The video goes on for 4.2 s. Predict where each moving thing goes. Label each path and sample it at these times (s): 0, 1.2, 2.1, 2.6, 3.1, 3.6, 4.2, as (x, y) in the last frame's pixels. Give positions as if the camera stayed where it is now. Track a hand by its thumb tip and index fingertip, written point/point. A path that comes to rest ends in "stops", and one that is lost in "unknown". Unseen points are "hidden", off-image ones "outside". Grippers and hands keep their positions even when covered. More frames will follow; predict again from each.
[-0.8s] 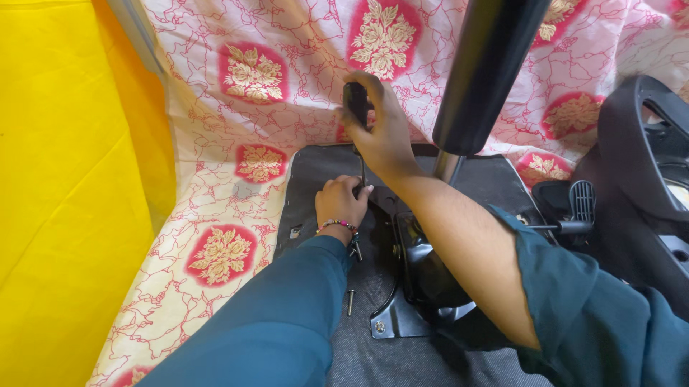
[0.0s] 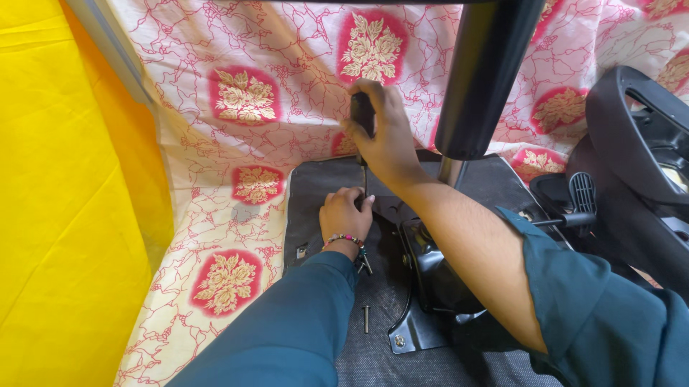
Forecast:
black-handled screwdriver: (363, 131) (358, 132) (352, 136) (346, 139) (360, 133) (354, 140) (364, 131)
right hand: (346, 124)/(355, 90) (345, 122)/(353, 91) (336, 132)/(343, 91) (332, 138)/(338, 108) (341, 122)/(361, 96) (349, 115)/(351, 100) (348, 121)/(366, 91)

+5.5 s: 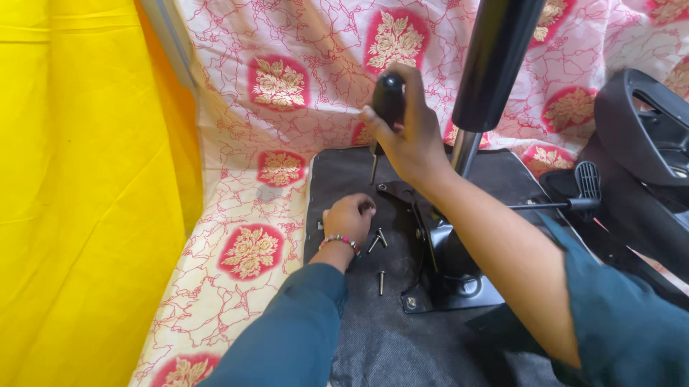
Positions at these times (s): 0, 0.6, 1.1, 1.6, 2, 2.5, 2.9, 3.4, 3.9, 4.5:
black-handled screwdriver: (383, 120) (615, 209) outside outside outside outside (662, 303) (527, 273) (461, 270) (415, 252)
left hand: (371, 211)/(372, 208) (373, 229)/(371, 227) (394, 260)/(382, 233) (366, 245)/(358, 239) (498, 296)/(491, 288) (550, 353)/(513, 305) (493, 332)/(483, 313) (424, 316)/(419, 294) (422, 304)/(414, 298) (419, 294)/(419, 285)
right hand: (368, 114)/(389, 81) (681, 188)/outside outside outside outside outside (649, 308)/outside (515, 277)/(547, 217) (450, 276)/(459, 216) (500, 242)/(473, 196)

